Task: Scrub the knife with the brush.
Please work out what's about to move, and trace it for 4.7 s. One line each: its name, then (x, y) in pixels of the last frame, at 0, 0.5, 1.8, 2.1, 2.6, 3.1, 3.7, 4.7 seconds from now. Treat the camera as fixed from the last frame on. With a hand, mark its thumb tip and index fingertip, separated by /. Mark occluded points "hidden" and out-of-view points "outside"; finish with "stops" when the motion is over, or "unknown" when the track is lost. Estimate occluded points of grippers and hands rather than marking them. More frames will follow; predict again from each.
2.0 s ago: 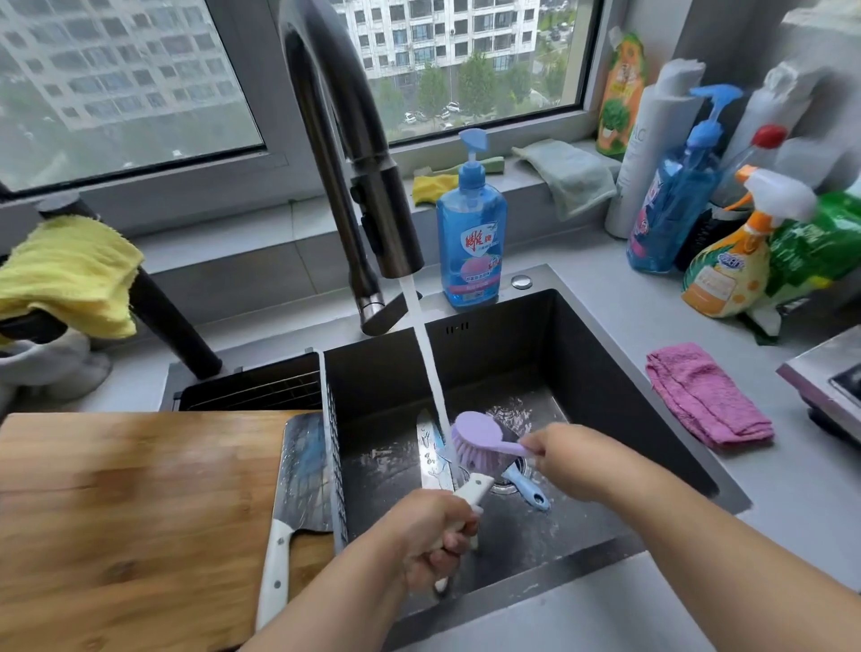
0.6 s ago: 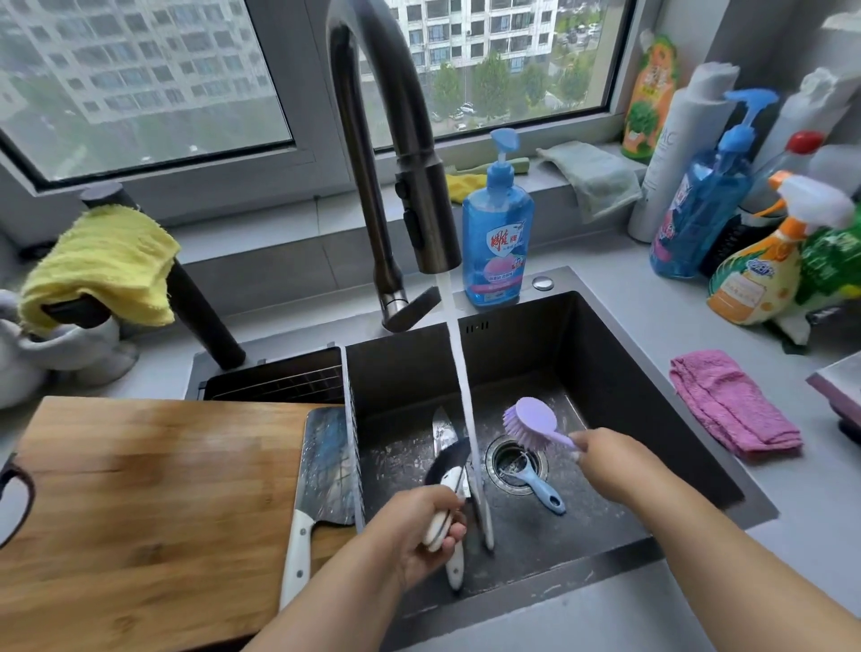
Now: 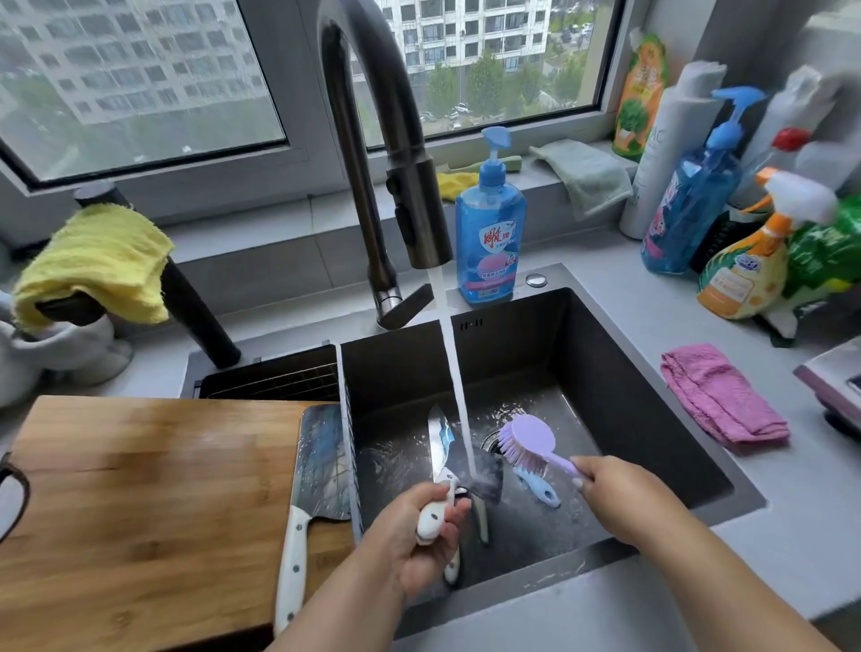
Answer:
purple dish brush: (553, 458) (563, 449) (518, 446) (518, 444) (516, 437) (539, 429) (563, 422) (558, 424)
white-handled knife with broad rounded blade: (455, 487) (447, 486) (297, 477) (305, 473) (309, 480) (325, 492) stops
left hand: (457, 492)/(465, 495) (450, 498)/(458, 506) (287, 519)/(297, 531) (301, 517)/(307, 512) (307, 520)/(305, 512) (377, 449)/(377, 440) (446, 489)/(449, 491) (450, 473)/(417, 471)
right hand: (588, 481)/(569, 483) (597, 472)/(577, 470) (540, 461)/(542, 478) (531, 453)/(527, 460) (522, 442)/(530, 462) (543, 436)/(557, 457) (572, 431)/(574, 442) (584, 435)/(569, 424)

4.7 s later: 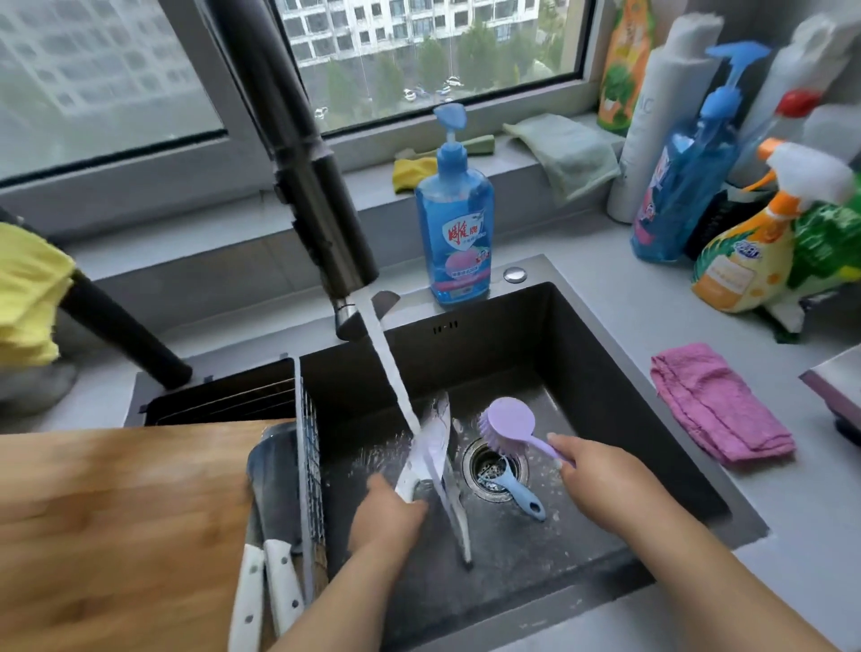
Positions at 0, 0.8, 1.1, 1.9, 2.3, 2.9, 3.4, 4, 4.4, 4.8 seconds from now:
purple dish brush: (535, 442) (521, 465) (515, 458) (530, 469) (530, 474) (472, 502) (496, 472) (495, 465) (514, 461) (498, 480)
white-handled pointed chef's knife: (418, 467) (467, 504) (466, 490) (465, 498) (478, 504) (436, 526) (445, 524) (436, 524) (388, 515) (374, 505)
left hand: (422, 495)/(386, 493) (453, 541)/(430, 533) (458, 525)/(433, 512) (451, 511)/(467, 541) (466, 530)/(483, 552) (430, 571)/(436, 568) (434, 579)/(437, 572) (425, 586)/(427, 582) (398, 590)/(378, 571) (370, 591)/(344, 574)
right hand: (563, 456)/(548, 442) (563, 499)/(530, 459) (557, 493)/(533, 457) (575, 496)/(546, 473) (577, 513)/(522, 459) (535, 529)/(474, 493) (543, 510)/(505, 480) (527, 487)/(514, 467) (539, 501)/(532, 468) (537, 507)/(502, 466)

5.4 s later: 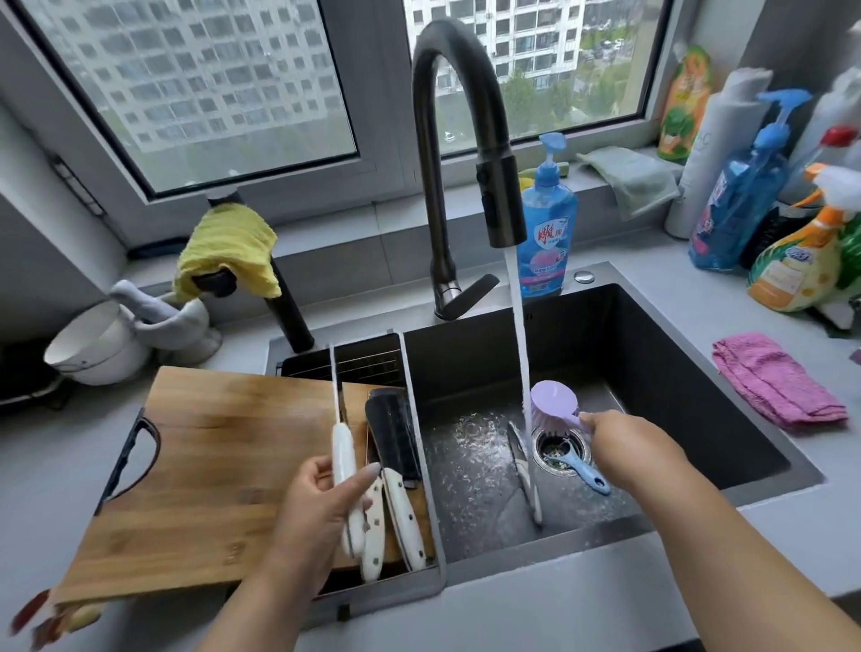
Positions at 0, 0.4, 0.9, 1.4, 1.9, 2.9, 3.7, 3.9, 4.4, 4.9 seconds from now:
purple dish brush: (574, 419) (571, 425) (582, 420) (615, 405) (630, 404) (613, 411) (578, 442) (578, 433) (581, 424) (598, 426)
white-handled pointed chef's knife: (342, 430) (338, 454) (346, 460) stops
small white paring knife: (525, 473) (525, 473) (525, 473) (525, 473) (525, 473) (506, 468) (532, 465) (524, 460) (521, 446) (523, 449)
left hand: (375, 472)/(356, 462) (343, 487)/(351, 503) (334, 492)/(342, 497) (490, 421)/(496, 426) (543, 473)/(535, 469) (543, 494)/(522, 488) (535, 477)/(526, 464) (523, 473)/(517, 461) (496, 452)/(511, 466) (495, 450)/(514, 464)
right hand: (594, 428)/(578, 418) (595, 445)/(579, 428) (616, 444)/(588, 425) (650, 423)/(624, 403) (663, 421)/(630, 404) (655, 433)/(608, 401) (621, 460)/(577, 441) (617, 452)/(569, 433) (599, 430)/(586, 419) (631, 444)/(595, 413)

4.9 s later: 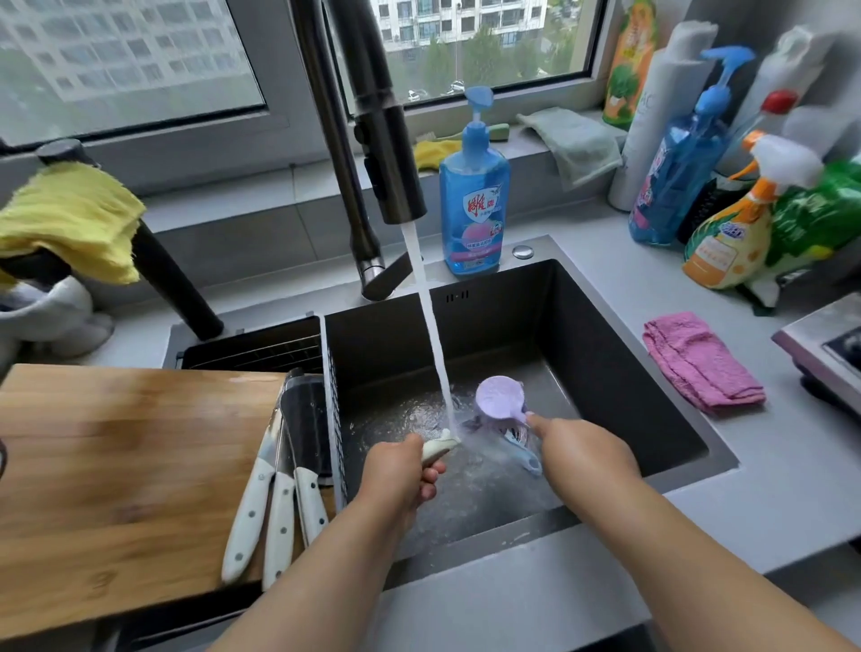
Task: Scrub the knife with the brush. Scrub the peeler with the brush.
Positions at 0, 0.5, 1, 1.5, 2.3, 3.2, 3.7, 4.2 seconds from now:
purple dish brush: (521, 417) (488, 427) (500, 420) (494, 430) (571, 402) (579, 393) (582, 388) (582, 385)
small white paring knife: (448, 441) (432, 442) (324, 397) (258, 454) (283, 457) stops
light blue peeler: (522, 453) (522, 453) (522, 453) (522, 453) (522, 453) (509, 440) (512, 458) (508, 453)
left hand: (415, 445)/(436, 458) (404, 443)/(425, 457) (307, 434)/(324, 456) (246, 465)/(248, 493) (484, 429)/(491, 430) (555, 457)/(535, 460) (518, 474)/(508, 463) (513, 469)/(497, 455)
right hand: (552, 437)/(520, 402) (541, 457)/(492, 416) (538, 443)/(498, 409) (506, 437)/(494, 420) (599, 416)/(573, 392) (605, 407)/(577, 384) (602, 400)/(579, 379) (603, 398)/(577, 377)

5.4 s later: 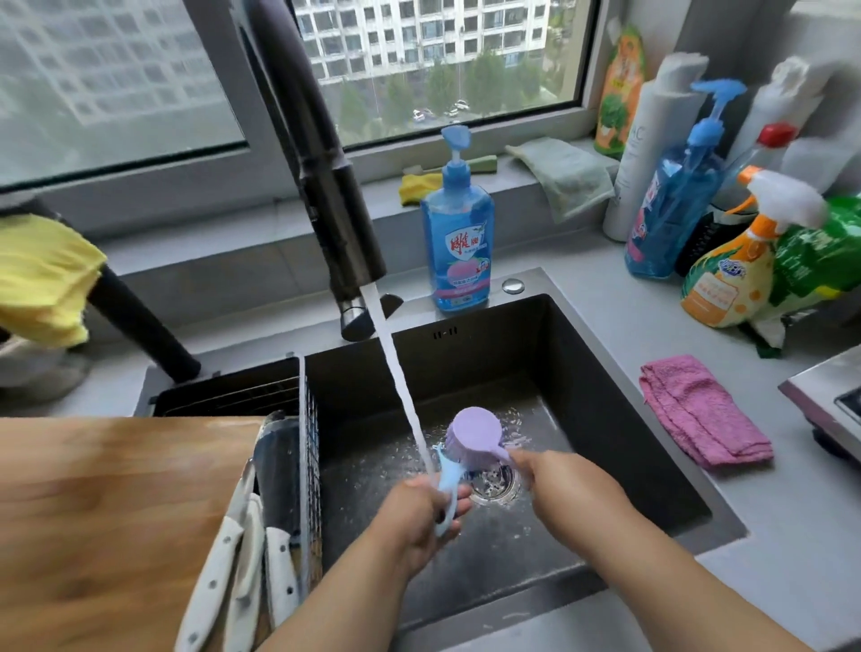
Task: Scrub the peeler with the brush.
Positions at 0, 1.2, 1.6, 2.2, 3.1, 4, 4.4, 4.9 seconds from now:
purple dish brush: (500, 453) (486, 477) (475, 479) (484, 465) (471, 471) (483, 444) (475, 464) (472, 465)
light blue peeler: (448, 484) (417, 498) (420, 497) (429, 477) (415, 484) (427, 480) (416, 473) (413, 476)
left hand: (448, 506)/(466, 486) (397, 463)/(434, 493) (410, 473)/(436, 482) (432, 507)/(442, 480) (379, 448)/(427, 466) (420, 475)/(433, 469) (408, 456)/(428, 454) (403, 462)/(426, 458)
right hand: (541, 477)/(492, 442) (515, 503)/(484, 477) (516, 503)/(478, 468) (545, 491)/(479, 444) (537, 493)/(467, 456) (517, 469)/(492, 438) (512, 481)/(476, 450) (530, 492)/(474, 454)

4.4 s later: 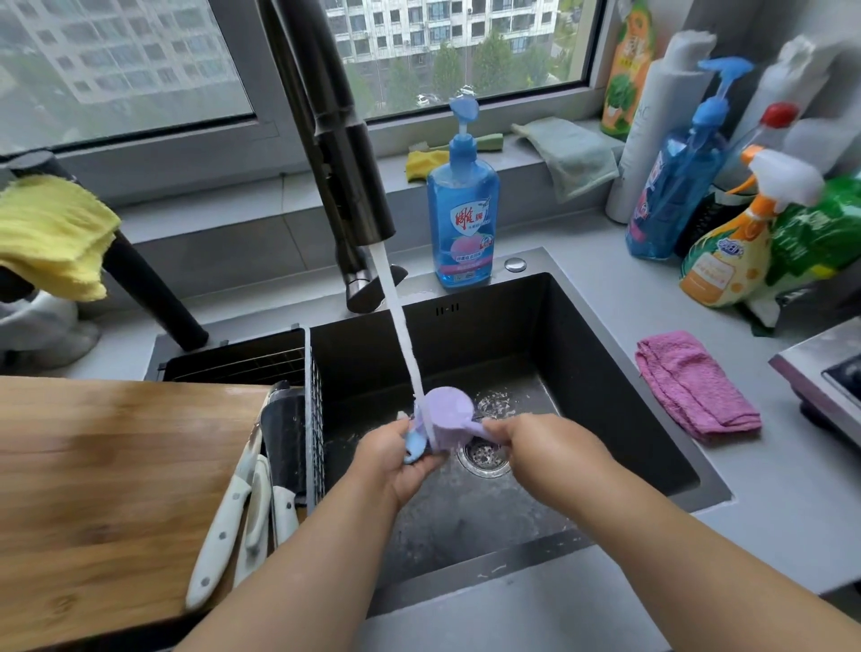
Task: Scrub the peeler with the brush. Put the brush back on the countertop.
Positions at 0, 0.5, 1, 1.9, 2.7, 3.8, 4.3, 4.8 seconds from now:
purple dish brush: (475, 428) (471, 428) (454, 433) (466, 407) (420, 426) (494, 394) (637, 306) (627, 285)
light blue peeler: (417, 438) (414, 441) (408, 452) (409, 417) (229, 450) (218, 477) stops
left hand: (410, 423)/(429, 421) (405, 429)/(427, 426) (404, 428)/(426, 424) (410, 446)/(387, 414) (241, 459)/(216, 441) (354, 439)/(314, 399) stops
right hand: (509, 443)/(476, 415) (527, 454)/(474, 419) (510, 472)/(452, 425) (494, 423)/(471, 392) (458, 425)/(464, 449) (528, 419)/(517, 400) (649, 318)/(659, 320) (608, 305)/(626, 292)

